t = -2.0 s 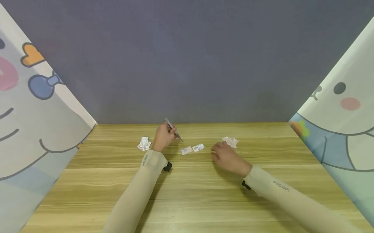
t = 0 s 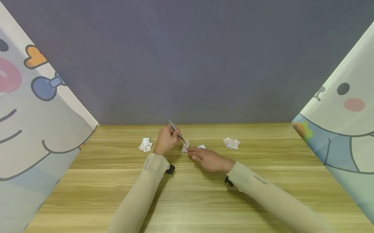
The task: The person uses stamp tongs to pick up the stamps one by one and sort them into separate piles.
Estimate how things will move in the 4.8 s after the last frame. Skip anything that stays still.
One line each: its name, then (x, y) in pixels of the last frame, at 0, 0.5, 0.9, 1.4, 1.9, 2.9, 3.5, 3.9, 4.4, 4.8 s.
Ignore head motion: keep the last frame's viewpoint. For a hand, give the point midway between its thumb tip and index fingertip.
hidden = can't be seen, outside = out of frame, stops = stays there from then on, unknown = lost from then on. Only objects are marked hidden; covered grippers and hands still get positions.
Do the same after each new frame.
metal stamp tongs: (178, 132) (185, 126) (200, 123) (216, 129) (214, 129) (185, 133) (182, 133) (184, 132) (185, 133) (188, 135)
pale pink stamp: (186, 147) (195, 140) (210, 137) (227, 145) stops
left hand: (178, 131) (186, 124) (201, 122) (218, 127) (214, 127) (185, 131) (181, 131) (184, 132) (185, 132) (188, 134)
right hand: (189, 157) (205, 146) (217, 145) (229, 146) (229, 154) (201, 156) (195, 156) stops

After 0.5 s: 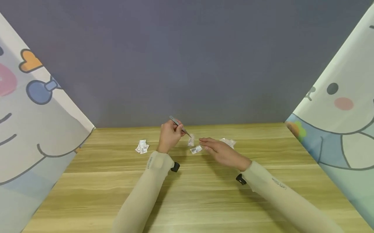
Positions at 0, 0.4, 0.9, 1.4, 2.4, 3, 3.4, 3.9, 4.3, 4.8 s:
metal stamp tongs: (181, 127) (195, 124) (212, 129) (209, 130) (182, 134) (178, 134) (180, 134) (181, 134) (184, 136) (179, 133)
pale pink stamp: (191, 140) (206, 137) (222, 145) stops
white printed stamp: (196, 150) (196, 150) hidden hidden (195, 150) (190, 149) (190, 149) (190, 149) (190, 149) (187, 146)
left hand: (182, 125) (197, 123) (213, 127) (209, 128) (181, 132) (177, 132) (180, 133) (181, 133) (184, 135) (179, 132)
right hand: (201, 147) (212, 145) (225, 146) (225, 154) (197, 157) (192, 157) (193, 159) (193, 159) (193, 160) (201, 155)

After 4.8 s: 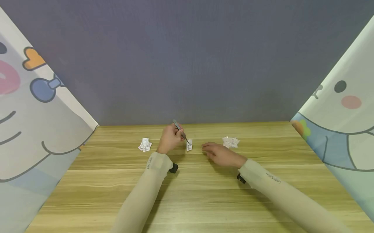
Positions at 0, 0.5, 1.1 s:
metal stamp tongs: (182, 132) (162, 129) (141, 134)
white printed stamp: (189, 145) (170, 141) (148, 143)
left hand: (182, 131) (160, 128) (137, 130)
right hand: (204, 154) (220, 151) (225, 150)

